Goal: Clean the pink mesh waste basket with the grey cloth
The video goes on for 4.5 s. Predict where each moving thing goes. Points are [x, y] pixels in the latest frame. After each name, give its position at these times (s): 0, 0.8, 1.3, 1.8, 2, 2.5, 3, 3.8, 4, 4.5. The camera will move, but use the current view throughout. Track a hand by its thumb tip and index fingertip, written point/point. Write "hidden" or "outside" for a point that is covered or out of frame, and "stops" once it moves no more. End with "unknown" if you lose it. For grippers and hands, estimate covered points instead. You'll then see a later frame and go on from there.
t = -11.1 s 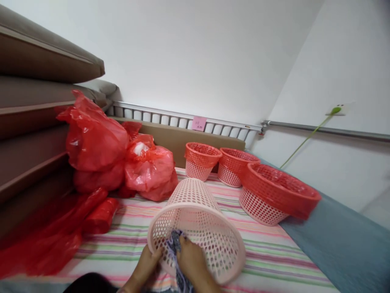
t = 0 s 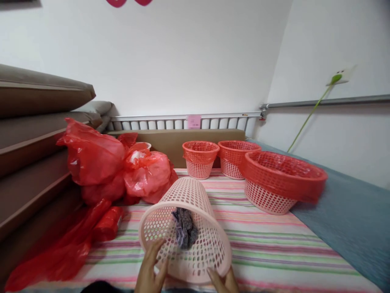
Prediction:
pink mesh waste basket: [186, 229] [178, 215] [177, 217] [180, 220] [180, 219] [175, 222] [178, 224] stops
grey cloth: [185, 228] [181, 205] [184, 216] [193, 243] [192, 229] [182, 206] [202, 247] [184, 218] [180, 213] [193, 234]
left hand: [166, 255]/[163, 239] [184, 205]/[182, 201] [183, 216]/[184, 212] [188, 259]/[196, 244] [185, 233]/[193, 224] [183, 205]/[182, 201] [195, 258]/[205, 243] unknown
right hand: [210, 261]/[212, 247] [210, 230]/[206, 228] [209, 229]/[206, 227] [211, 235]/[208, 232] [211, 240]/[207, 234] [210, 240]/[204, 232] [210, 241]/[205, 236] stops

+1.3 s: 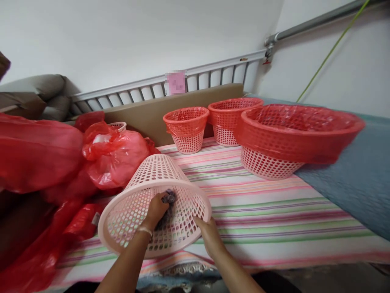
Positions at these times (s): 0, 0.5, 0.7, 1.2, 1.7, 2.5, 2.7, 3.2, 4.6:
pink mesh waste basket: [157, 206] [159, 210] [161, 208] [155, 212] [158, 214] [157, 214] [158, 214] [158, 215] [155, 216]
grey cloth: [169, 200] [176, 232] [175, 216] [167, 189] [186, 235] [169, 202] [166, 197] [177, 221] [162, 199]
left hand: [168, 201]/[169, 195] [170, 252]/[181, 232] [166, 223]/[177, 210] [168, 188]/[167, 184] [177, 250]/[189, 231] unknown
right hand: [193, 216]/[191, 212] [195, 225]/[192, 219] [194, 228]/[191, 220] [195, 227]/[189, 217] [194, 230]/[189, 223] [190, 231]/[187, 221] [190, 230]/[188, 218] [190, 233]/[187, 224] [192, 212]/[191, 209]

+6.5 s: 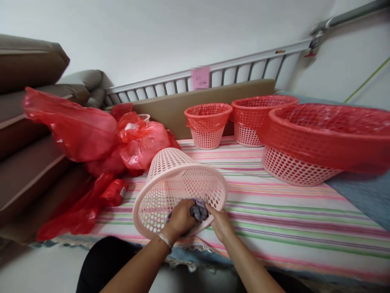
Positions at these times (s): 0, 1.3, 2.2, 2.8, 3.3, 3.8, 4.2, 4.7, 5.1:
grey cloth: [198, 212] hidden [191, 199] [185, 180] [203, 227] [192, 194] [184, 178] [201, 210] [200, 223]
right hand: [206, 202]/[206, 197] [209, 199]/[208, 197] [209, 203]/[208, 198] [210, 201]/[209, 197] [209, 201]/[209, 199] [211, 196]/[209, 193] [211, 198]/[210, 195] [213, 200]/[213, 195] [208, 210]/[208, 199]

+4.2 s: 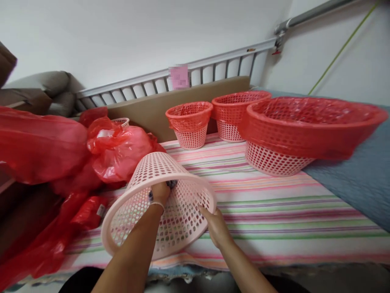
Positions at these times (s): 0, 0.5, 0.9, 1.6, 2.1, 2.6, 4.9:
pink mesh waste basket: [159, 205] [168, 203] [162, 212] [161, 205] [167, 203] [164, 208] [162, 204]
grey cloth: [171, 185] [190, 220] [189, 236] [183, 214] [180, 202] [187, 233] [175, 185]
left hand: [172, 184]/[169, 178] [183, 224]/[188, 215] [180, 241]/[186, 232] unknown
right hand: [199, 206]/[197, 202] [201, 208]/[201, 202] [195, 221]/[196, 207] [197, 213]/[195, 208] [200, 211]/[201, 201] [198, 218]/[197, 207] [202, 208]/[200, 205]

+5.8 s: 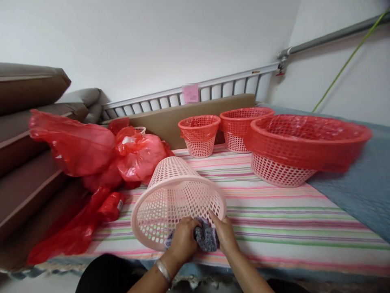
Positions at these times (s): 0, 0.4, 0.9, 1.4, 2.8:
pink mesh waste basket: [177, 203] [181, 217] [188, 228] [180, 286] [183, 290]
grey cloth: [205, 236] [189, 196] [170, 241] [165, 263] [170, 214]
left hand: [195, 237]/[203, 230] [181, 208]/[187, 187] [131, 195]/[134, 168] [125, 252]/[124, 201] [130, 238]/[145, 191]
right hand: [210, 209]/[208, 208] [215, 178]/[215, 175] [214, 172]/[216, 169] [162, 244]/[170, 228] [163, 231]/[160, 225]

